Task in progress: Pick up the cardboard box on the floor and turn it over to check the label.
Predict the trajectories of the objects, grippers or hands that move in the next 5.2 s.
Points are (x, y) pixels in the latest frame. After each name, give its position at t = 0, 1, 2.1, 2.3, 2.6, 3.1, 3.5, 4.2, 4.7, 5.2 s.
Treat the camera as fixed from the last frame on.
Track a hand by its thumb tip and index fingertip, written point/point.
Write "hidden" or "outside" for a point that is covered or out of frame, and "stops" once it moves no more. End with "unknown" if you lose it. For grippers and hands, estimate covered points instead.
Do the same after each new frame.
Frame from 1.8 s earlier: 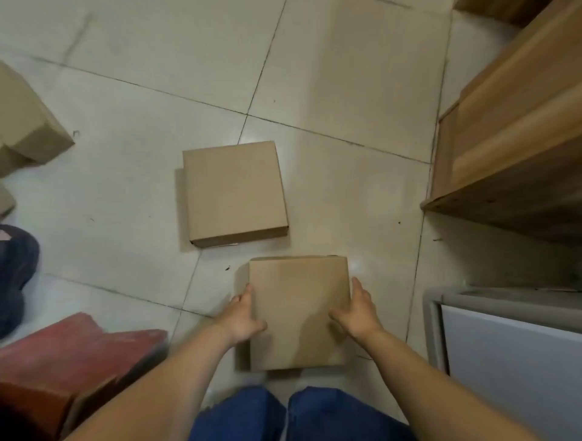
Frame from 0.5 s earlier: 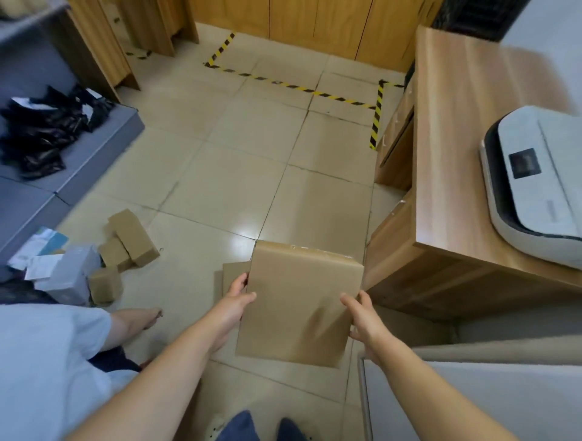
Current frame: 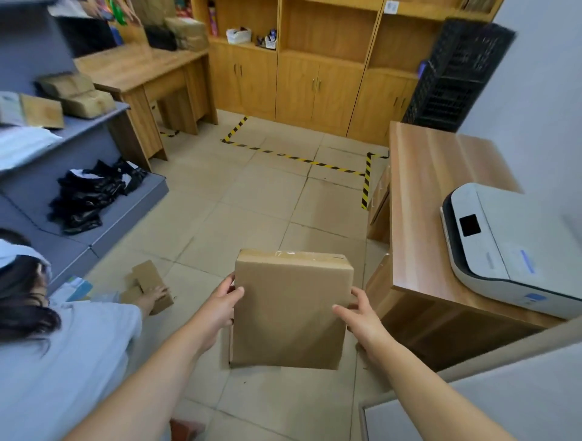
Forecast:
cardboard box labeled 菏泽 with red sticker: (290, 309) (263, 278) (275, 251) (280, 243) (286, 228) (287, 244) (276, 287) (273, 282) (263, 209) (251, 195)
left hand: (242, 283)/(240, 268) (226, 244)/(183, 217) (215, 227)/(209, 224) (218, 242)/(211, 223) (216, 254)/(212, 220) (242, 247)/(213, 196) (268, 252)/(277, 199) (242, 270)/(246, 221) (212, 220)/(196, 199) (195, 215)/(187, 192)
right hand: (331, 304)/(344, 285) (304, 289)/(326, 236) (340, 248)/(337, 242) (342, 259)/(347, 242) (331, 268)/(347, 243) (335, 240)/(360, 201) (312, 257)/(308, 187) (299, 241)/(317, 167) (302, 261)/(346, 211) (281, 253)/(322, 202)

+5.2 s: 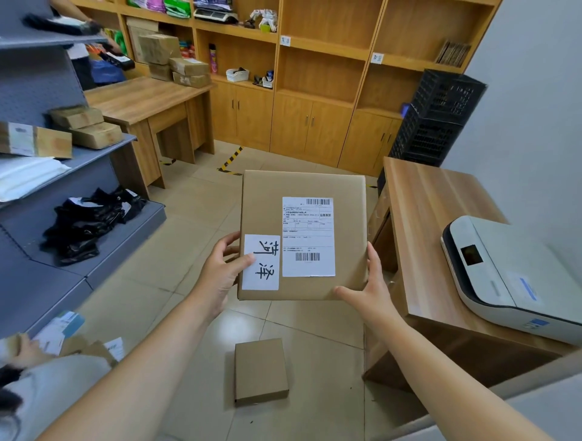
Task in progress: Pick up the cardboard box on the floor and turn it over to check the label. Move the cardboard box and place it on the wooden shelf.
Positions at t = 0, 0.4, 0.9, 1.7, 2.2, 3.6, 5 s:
cardboard box labeled 菏泽 with red sticker: (304, 235) (319, 228) (350, 176) (345, 119) (319, 85) (296, 53) (296, 37)
left hand: (256, 255)/(244, 233) (271, 254)/(264, 225) (311, 204)/(304, 178) (321, 145)/(313, 122) (297, 107)/(293, 86) (284, 66)/(279, 54) (286, 49)/(286, 39)
right hand: (332, 289)/(365, 241) (339, 281)/(376, 238) (366, 213)/(392, 184) (357, 145)/(375, 125) (327, 108)/(342, 93) (303, 68)/(308, 57) (301, 50)/(305, 41)

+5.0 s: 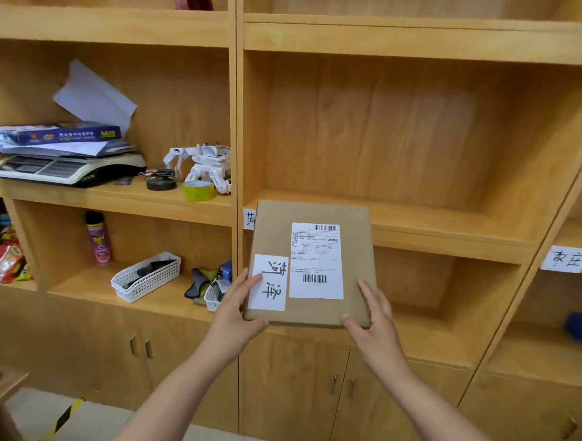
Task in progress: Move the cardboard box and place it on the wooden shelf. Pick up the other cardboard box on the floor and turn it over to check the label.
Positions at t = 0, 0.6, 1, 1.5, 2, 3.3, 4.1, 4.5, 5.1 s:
cardboard box labeled 菏泽 with red sticker: (310, 264) (275, 194) (280, 182) (278, 183) (281, 181) (278, 180) hidden hidden hidden
left hand: (266, 322)/(263, 274) (241, 231)/(243, 200) (249, 219)/(251, 190) (253, 199)/(253, 181) (248, 192)/(256, 176) (282, 202)/(290, 188) (392, 325)/(418, 310) outside unknown
right hand: (342, 316)/(356, 277) (286, 241)/(307, 209) (293, 225)/(307, 198) (297, 199)/(304, 186) (301, 192)/(305, 178) (318, 212)/(331, 189) (442, 383)/(504, 366) unknown

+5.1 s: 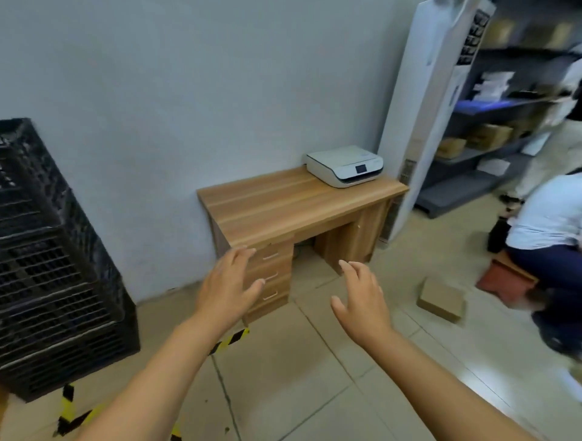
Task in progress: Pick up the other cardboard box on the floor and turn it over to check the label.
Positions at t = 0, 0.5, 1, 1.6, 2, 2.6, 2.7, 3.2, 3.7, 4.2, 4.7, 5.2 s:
cardboard box labeled 枣庄: (441, 299) (441, 299) (441, 299) (441, 299) (441, 299) (441, 299) (441, 299) (441, 299) (441, 299) (440, 298) (439, 298) (454, 266)
left hand: (263, 276)/(254, 245) (346, 213)/(344, 194) (413, 218)/(413, 202) (444, 199)/(438, 188) (451, 184)/(448, 177) (464, 191)/(460, 183) (470, 194)/(465, 187) (476, 219)/(468, 214) (447, 257)/(442, 252) (429, 285)/(424, 281) (431, 287)/(429, 283) (444, 255)/(440, 251)
right hand: (332, 294)/(342, 258) (400, 247)/(412, 228) (458, 248)/(470, 237) (486, 215)/(489, 207) (487, 200)/(492, 194) (504, 202)/(504, 198) (511, 204)/(509, 200) (509, 226)/(503, 224) (475, 264)/(472, 263) (460, 295)/(462, 292) (456, 295)/(463, 294) (472, 259)/(474, 257)

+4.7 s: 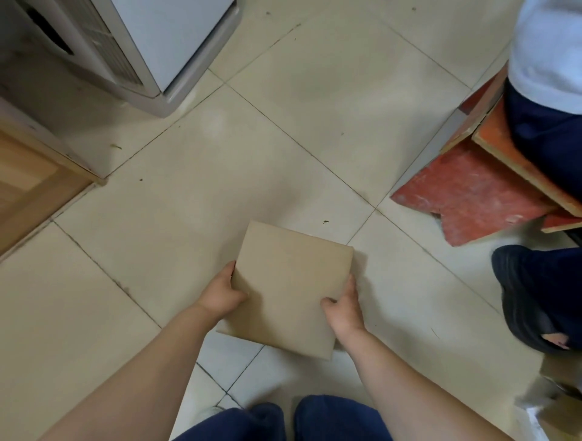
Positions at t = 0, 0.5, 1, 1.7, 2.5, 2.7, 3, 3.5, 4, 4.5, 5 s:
cardboard box labeled 枣庄: (286, 288) (302, 264) hidden hidden hidden hidden hidden hidden hidden hidden hidden
left hand: (242, 295)/(247, 264) (198, 284)/(193, 233) unknown
right hand: (326, 300)/(351, 275) (392, 258)/(411, 202) unknown

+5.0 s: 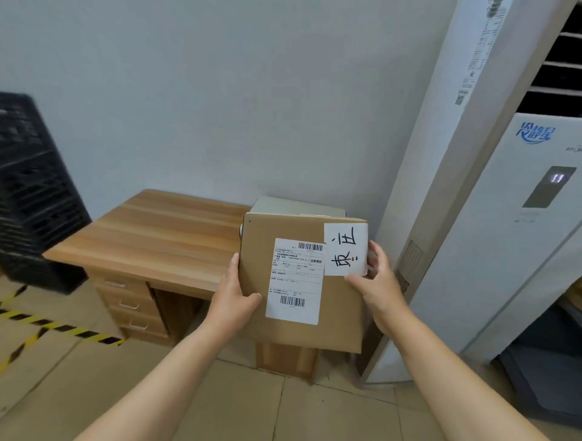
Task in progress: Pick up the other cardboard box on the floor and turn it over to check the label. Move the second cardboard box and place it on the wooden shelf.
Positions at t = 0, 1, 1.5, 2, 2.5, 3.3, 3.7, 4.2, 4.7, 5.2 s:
cardboard box labeled 枣庄: (303, 282) (77, 241) outside outside outside outside outside outside outside outside
left hand: (258, 294)/(236, 249) (37, 264)/outside outside outside outside outside outside outside outside outside
right hand: (344, 276)/(365, 239) (128, 235)/(130, 212) outside/(0, 203) outside outside outside outside outside outside outside

